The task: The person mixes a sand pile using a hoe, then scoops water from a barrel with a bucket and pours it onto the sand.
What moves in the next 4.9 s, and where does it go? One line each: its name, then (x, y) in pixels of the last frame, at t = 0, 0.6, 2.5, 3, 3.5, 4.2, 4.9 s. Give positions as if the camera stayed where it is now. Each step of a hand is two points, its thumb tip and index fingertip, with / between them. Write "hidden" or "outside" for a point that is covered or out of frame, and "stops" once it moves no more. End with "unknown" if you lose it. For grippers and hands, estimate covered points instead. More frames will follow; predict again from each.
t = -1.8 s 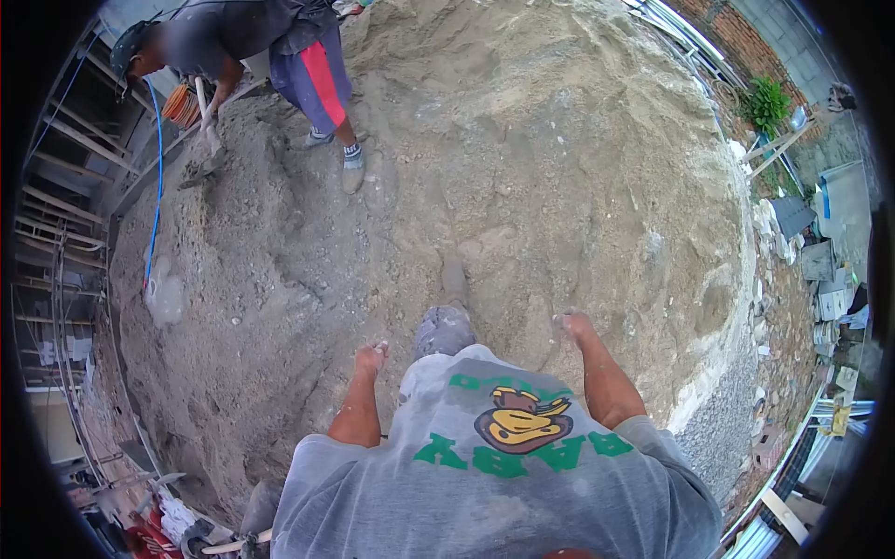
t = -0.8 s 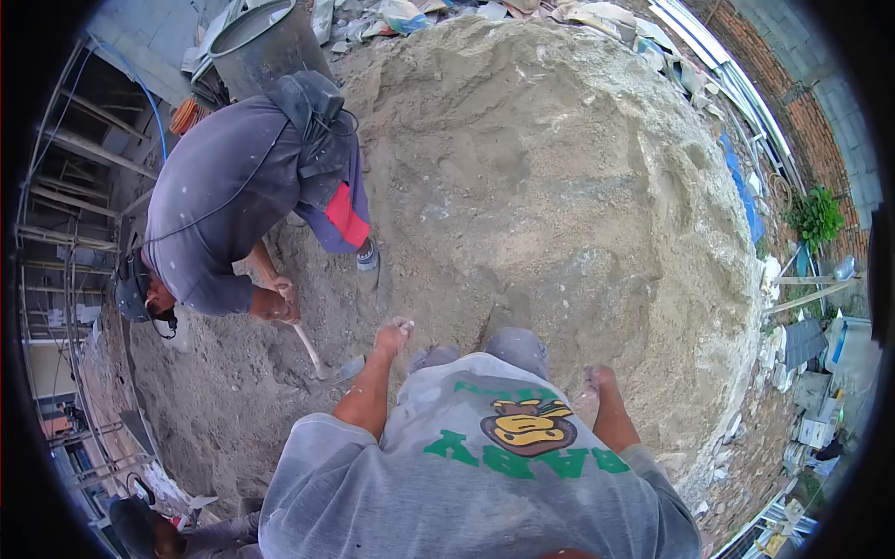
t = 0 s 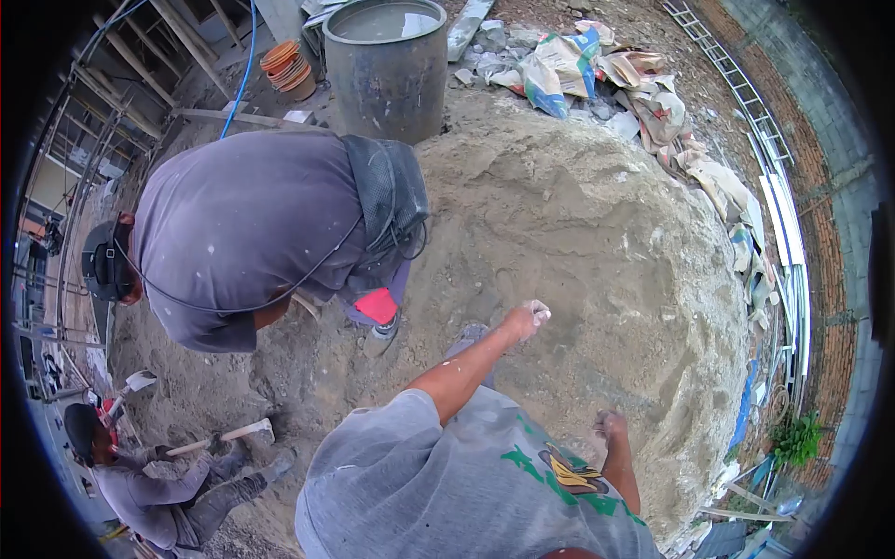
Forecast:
left hand: (548, 316)/(544, 315) (505, 138)/(504, 141) (424, 36)/(416, 42) (369, 16)/(367, 22) (340, 30)/(337, 35) (329, 15)/(336, 19) (329, 25)/(347, 27)
right hand: (599, 411)/(598, 413) (610, 314)/(608, 320) (563, 55)/(565, 55) (517, 10)/(518, 12) (432, 12)/(436, 14) (389, 31)/(392, 30) (270, 63)/(268, 62)

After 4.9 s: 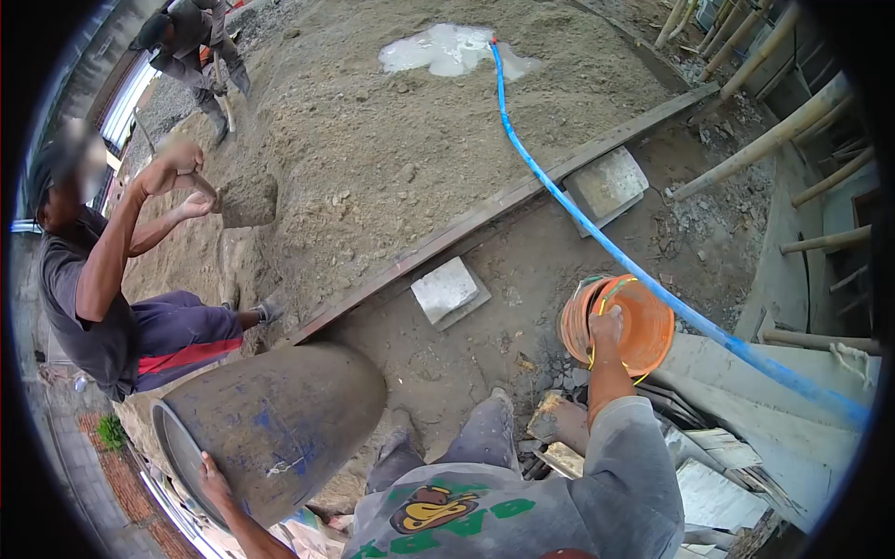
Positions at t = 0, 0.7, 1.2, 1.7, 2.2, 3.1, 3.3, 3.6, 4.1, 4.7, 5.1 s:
orange bucket with yellow handle: (628, 326) (633, 323) (629, 336) (544, 331) (275, 363) (189, 487) (201, 475) (201, 475) (189, 494) (112, 479) (113, 366)
left hand: (203, 452)/(203, 459) (203, 448)/(204, 463) (203, 445)/(207, 467) (204, 452)/(205, 462) (183, 461)/(187, 451) (168, 538)/(174, 521) (189, 507)/(190, 506) (199, 508)/(203, 507) (205, 537)/(212, 521) (160, 500)/(153, 481) (151, 394)/(159, 367)
right hand: (598, 316)/(615, 311) (617, 316)/(629, 312) (649, 327)/(660, 323) (569, 315)/(576, 311) (258, 390)/(258, 357) (179, 465)/(182, 458) (175, 465)/(182, 459) (152, 471)/(159, 476) (130, 511)/(133, 511) unknown

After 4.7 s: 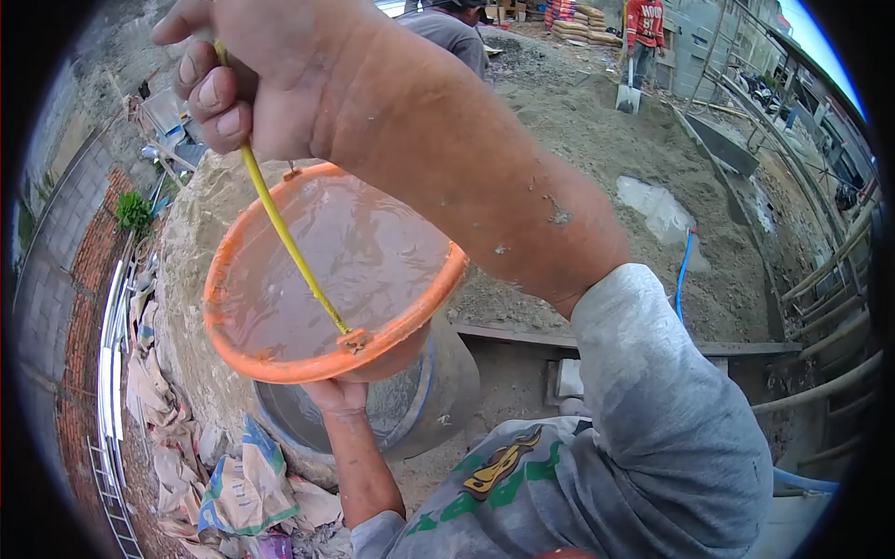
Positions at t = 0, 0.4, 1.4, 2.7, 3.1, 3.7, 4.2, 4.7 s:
orange bucket with yellow handle: (336, 277) (601, 236) (750, 187) (343, 367) (348, 371) (328, 364) (293, 347) (371, 219)
left hand: (299, 352)/(321, 327) (502, 274)/(528, 265) (747, 191)/(737, 163) (297, 354)/(274, 353) (300, 362)/(293, 366) (280, 402)/(295, 395) (278, 398)/(285, 391) (293, 310)/(290, 301)
right hand: (187, 31)/(176, 53) (669, 74)/(667, 87) (766, 212)/(761, 211) (360, 322)/(367, 326) (357, 325)/(357, 338) (285, 326)/(289, 334) (222, 297)/(229, 303) (283, 30)/(278, 56)

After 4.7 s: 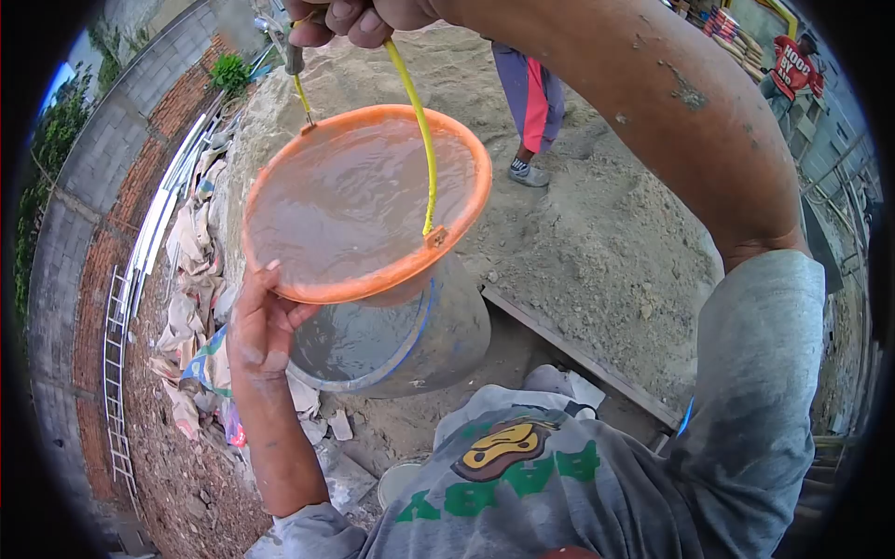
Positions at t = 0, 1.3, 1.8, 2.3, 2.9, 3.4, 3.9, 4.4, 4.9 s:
orange bucket with yellow handle: (366, 210) (696, 226) (718, 196) (485, 91) (361, 288) (393, 269) (385, 270) (374, 271) (347, 275)
left hand: (276, 269)/(287, 250) (708, 209)/(704, 210) (655, 142)/(647, 140) (352, 107)/(347, 98) (308, 278)/(313, 287) (328, 298)/(346, 300) (346, 319)/(347, 321) (319, 286)/(332, 295) (340, 296)/(337, 300)
right hand: outside/(279, 20) (704, 234)/(703, 235) (738, 240)/(728, 234) (567, 111)/(539, 102) (342, 261)/(356, 263) (331, 298)/(348, 292) (353, 321)/(357, 313) (349, 314)/(357, 309) (307, 229)/(315, 244)

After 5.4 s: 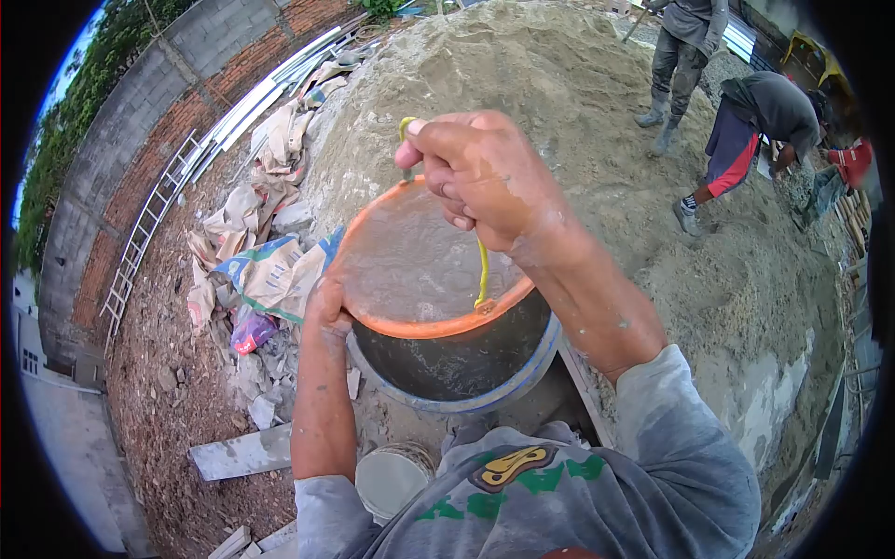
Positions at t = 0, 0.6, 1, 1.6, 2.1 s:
orange bucket with yellow handle: (436, 257) (746, 303) (757, 377) (782, 367) (813, 370)
left hand: (351, 265)/(359, 249) (659, 206)/(655, 200) (751, 328)/(747, 326) (800, 340)/(797, 339) (810, 333)/(807, 321)
right hand: (430, 125)/(421, 156) (869, 252)/(842, 270) (805, 344)/(792, 353) (786, 375)/(783, 373) (802, 412)/(802, 401)

